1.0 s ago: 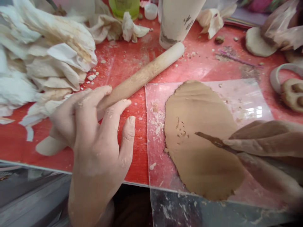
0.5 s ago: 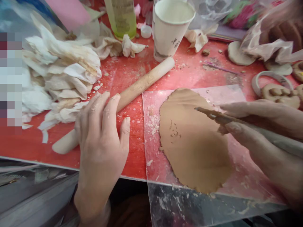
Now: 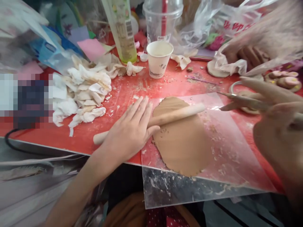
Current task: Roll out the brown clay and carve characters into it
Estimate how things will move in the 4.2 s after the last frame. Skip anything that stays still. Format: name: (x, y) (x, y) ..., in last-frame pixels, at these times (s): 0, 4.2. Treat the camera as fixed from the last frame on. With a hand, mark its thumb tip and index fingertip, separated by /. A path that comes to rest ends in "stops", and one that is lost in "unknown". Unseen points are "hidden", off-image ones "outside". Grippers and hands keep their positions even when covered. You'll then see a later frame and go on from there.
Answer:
wooden rolling pin: (151, 122) (136, 90)
gray-handled carving tool: (258, 105) (282, 114)
left hand: (158, 137)/(151, 110) (126, 111)/(128, 95)
right hand: (273, 98)/(242, 81) (247, 101)/(239, 90)

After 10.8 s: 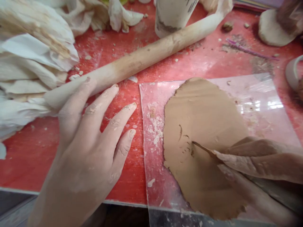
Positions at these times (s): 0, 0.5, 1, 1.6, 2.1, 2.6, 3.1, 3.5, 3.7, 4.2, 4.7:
gray-handled carving tool: hidden hidden hidden outside outside (302, 149) (299, 151) (299, 153) (296, 151) (297, 151) outside
left hand: (130, 133)/(132, 106) (130, 133)/(130, 106) (131, 135)/(133, 107) (131, 134)/(139, 106) (130, 134)/(140, 106) (130, 135)/(139, 107) (130, 135)/(142, 107) (130, 135)/(142, 107) (132, 136)/(140, 106) (132, 136)/(143, 104) (133, 136)/(135, 107)

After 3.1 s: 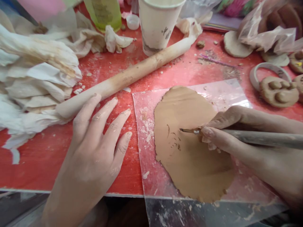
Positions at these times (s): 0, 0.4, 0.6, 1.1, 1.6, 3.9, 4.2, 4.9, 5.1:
wooden rolling pin: (128, 76) (128, 76) (128, 76) (128, 76) (128, 76) (128, 76) (127, 75) (144, 94) (167, 125)
gray-handled carving tool: (249, 137) (248, 138) (247, 137) (246, 137) (253, 145) (259, 161) outside hidden hidden
left hand: (127, 136)/(135, 112) (127, 136)/(135, 112) (128, 137)/(134, 112) (129, 137)/(136, 110) (129, 136)/(130, 113) (129, 135)/(129, 111) (114, 118)/(101, 85) (144, 121)/(134, 95) (150, 151)/(148, 121)
right hand: (202, 128)/(209, 138) (199, 130)/(209, 139) (197, 129)/(207, 137) (199, 128)/(210, 137) (214, 135)/(220, 145) (219, 148)/(233, 160) (253, 114)/(248, 109) (279, 104)/(292, 80) (272, 108)/(277, 86)

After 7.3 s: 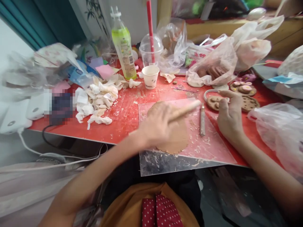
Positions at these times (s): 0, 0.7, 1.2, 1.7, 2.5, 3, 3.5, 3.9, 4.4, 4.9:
wooden rolling pin: hidden (171, 116) (174, 122) (176, 115) (184, 114) (171, 119) (170, 121) (171, 123) (170, 121) (170, 119)
right hand: (223, 100)/(220, 92) (205, 108)/(215, 87) (207, 109)/(215, 87) (207, 109)/(215, 88) (195, 94)/(191, 79) (183, 113)/(182, 100) (180, 125)/(177, 104) (186, 128)/(181, 106) (183, 125)/(182, 102) (185, 117)/(181, 103)

